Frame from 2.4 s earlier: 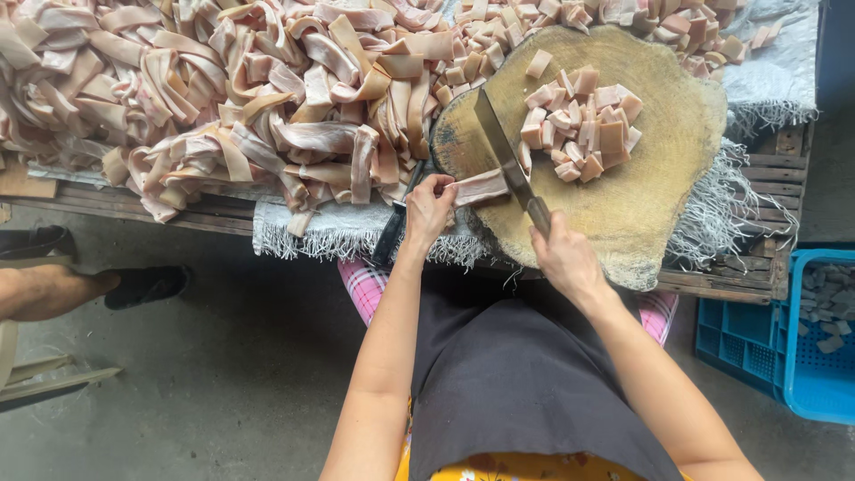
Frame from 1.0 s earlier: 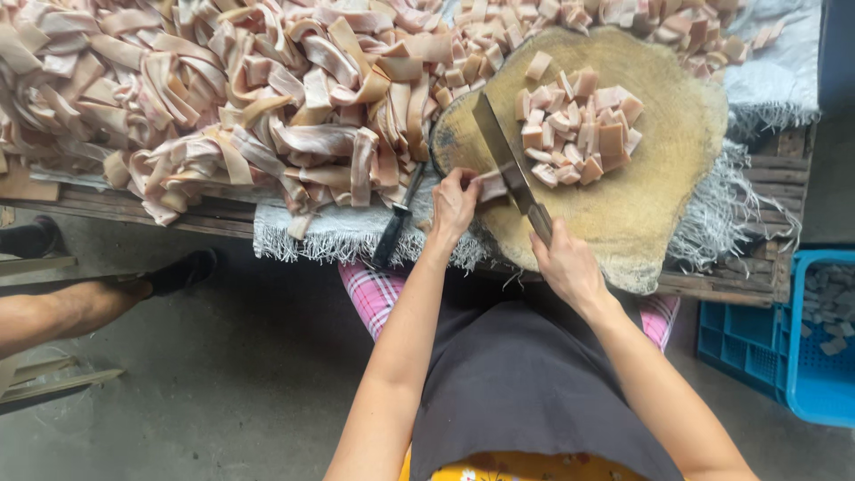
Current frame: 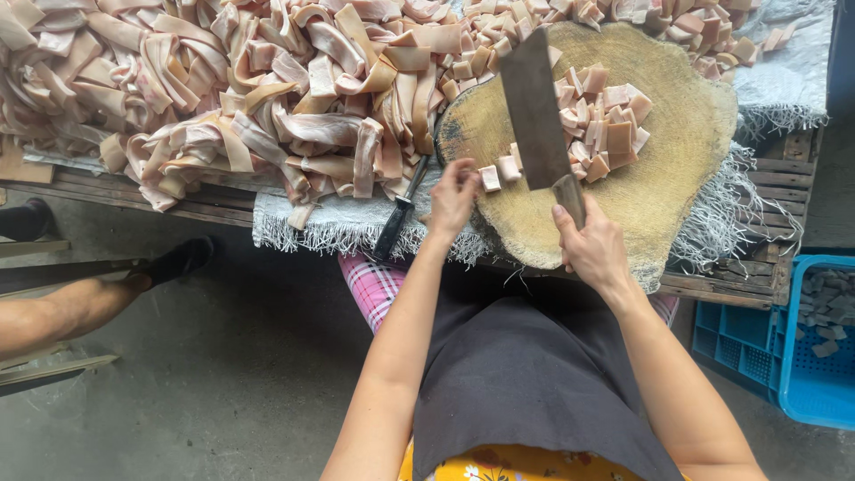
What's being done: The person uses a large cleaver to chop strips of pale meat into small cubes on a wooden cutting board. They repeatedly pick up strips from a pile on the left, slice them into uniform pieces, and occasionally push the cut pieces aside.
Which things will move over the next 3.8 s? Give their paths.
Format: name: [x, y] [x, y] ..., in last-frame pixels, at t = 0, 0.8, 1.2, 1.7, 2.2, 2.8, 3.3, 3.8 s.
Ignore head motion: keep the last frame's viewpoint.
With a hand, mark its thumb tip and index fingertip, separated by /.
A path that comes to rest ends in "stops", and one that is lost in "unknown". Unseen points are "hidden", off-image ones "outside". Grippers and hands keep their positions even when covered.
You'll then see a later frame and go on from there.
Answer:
large cleaver: [540, 123] [697, 80] [542, 163] [593, 128] [552, 130] [538, 137] [540, 121] [618, 83]
pale meat strip: [365, 156] [377, 159] [423, 158] [515, 162] [506, 162] [504, 170] [512, 163] [514, 167]
left hand: [475, 178]/[471, 166] [385, 184]/[367, 181] [417, 156]/[421, 150] [476, 173]/[472, 164] [472, 171]/[466, 168] [473, 170]/[468, 165] [489, 168]/[483, 164] [495, 168]/[490, 164]
right hand: [554, 209]/[563, 206] [676, 163]/[691, 172] [575, 229]/[590, 225] [604, 209]/[616, 208] [568, 204]/[588, 194] [555, 205]/[574, 203] [558, 196]/[580, 178] [588, 180]/[608, 165]

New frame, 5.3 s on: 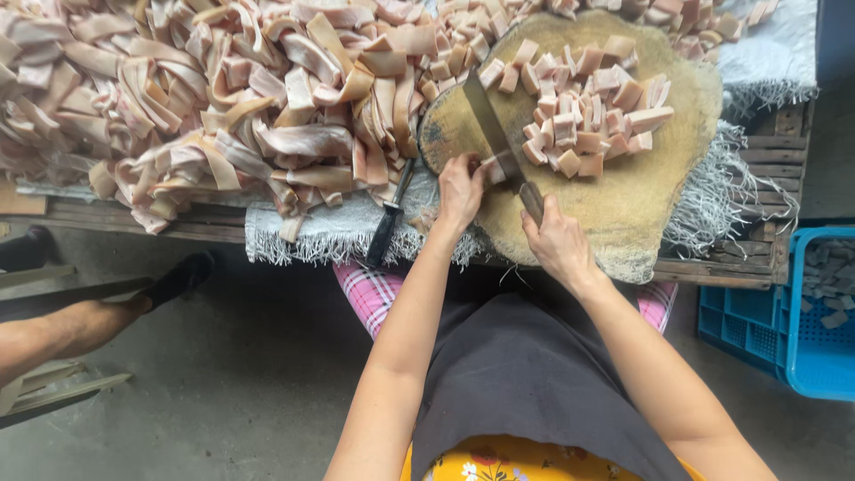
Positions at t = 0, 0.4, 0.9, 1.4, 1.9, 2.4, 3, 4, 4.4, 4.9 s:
large cleaver: [498, 139] [523, 132] [484, 128] [562, 138] [555, 135] [566, 81] [557, 75] [504, 138] [564, 81] [534, 142]
pale meat strip: [492, 170] [503, 183] [456, 149] hidden hidden hidden hidden hidden hidden hidden
pale meat strip: [385, 106] [385, 106] [385, 106] [380, 109] [472, 139] [487, 165] [484, 167] [478, 177] [490, 171] [494, 174]
left hand: [480, 169]/[475, 159] [501, 188]/[499, 178] [404, 136]/[392, 115] [395, 126]/[392, 130] [446, 158]/[456, 151] [455, 172]/[448, 171] [459, 172]/[456, 169] [462, 187]/[453, 172] [474, 174]/[469, 169] [478, 174]/[478, 167]
right hand: [522, 214]/[543, 208] [545, 201]/[554, 203] [516, 218]/[530, 212] [582, 212]/[601, 207] [574, 208]/[593, 204] [579, 187]/[595, 182] [572, 177]/[588, 164] [534, 208]/[551, 204] [570, 184]/[588, 176] [556, 216]/[574, 209]

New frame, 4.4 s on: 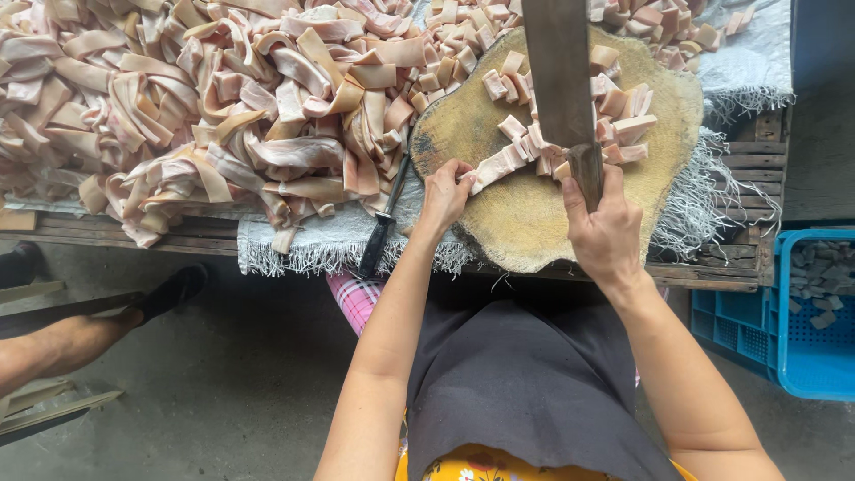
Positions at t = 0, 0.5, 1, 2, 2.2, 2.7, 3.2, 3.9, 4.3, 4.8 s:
large cleaver: [562, 83] [532, 143] [494, 147] [643, 112] [620, 71] outside [627, 137] [589, 131] [522, 123] [528, 124]
heap of meat cubes: [609, 114] [609, 114] [609, 114] [573, 101] [551, 59] outside stops
left hand: [472, 175]/[467, 169] [476, 175]/[476, 168] [480, 170]/[476, 165] [598, 175]/[568, 114] [578, 121]/[559, 66] outside [485, 162]/[484, 145] [481, 173]/[485, 150] [368, 104]/[332, 91] [346, 75]/[289, 63]
right hand: [569, 185]/[586, 176] [554, 216]/[572, 209] [520, 217]/[542, 209] [611, 191]/[631, 198] [588, 151]/[602, 162] [584, 76]/[590, 81] [623, 219]/[645, 211] [592, 209]/[607, 212] [540, 191]/[560, 183] [548, 192]/[568, 187]

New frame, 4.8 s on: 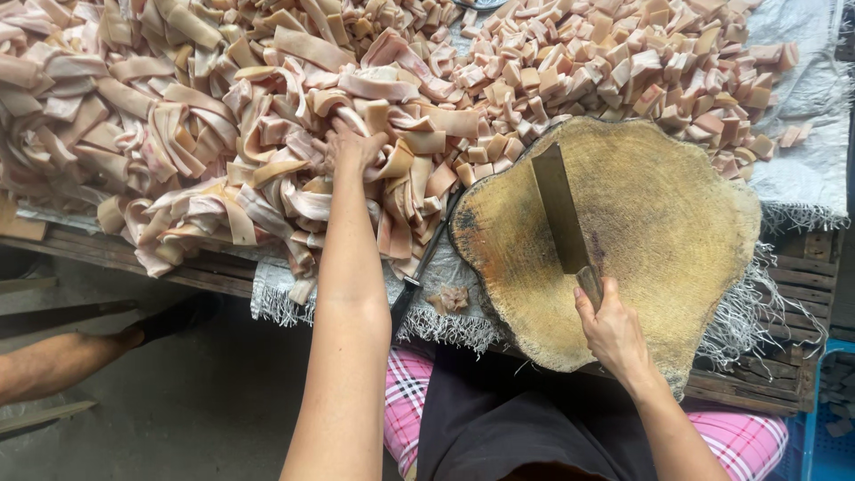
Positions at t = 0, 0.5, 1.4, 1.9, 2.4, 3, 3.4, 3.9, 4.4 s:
large cleaver: [564, 218] [562, 210] [584, 267] [565, 217] [549, 220] [566, 210] [548, 191] [555, 244] [554, 267]
handful of meat strips: [353, 136] [411, 185] [398, 171] stops
handful of meat strips: [267, 96] [267, 96] [247, 107] [379, 143] [387, 162] [387, 162] [387, 162] hidden hidden
handful of meat strips: hidden hidden [296, 65] [296, 65] [296, 65] [328, 68] [356, 105] [402, 185] [402, 185]
left hand: [388, 135]/[334, 115] [437, 193]/[403, 159] [265, 91]/[239, 87] [384, 118]/[388, 117] [352, 60]/[324, 27] [359, 80]/[340, 65] [366, 115]/[372, 94] [409, 139]/[377, 102] [395, 60]/[346, 34]
right hand: [577, 291]/[596, 286] [574, 284]/[593, 280] [586, 343]/[603, 346] [567, 291]/[585, 288] [555, 291]/[575, 283] [563, 278]/[583, 279] [552, 259]/[573, 253] [559, 320]/[580, 309] [553, 346]/[573, 339]

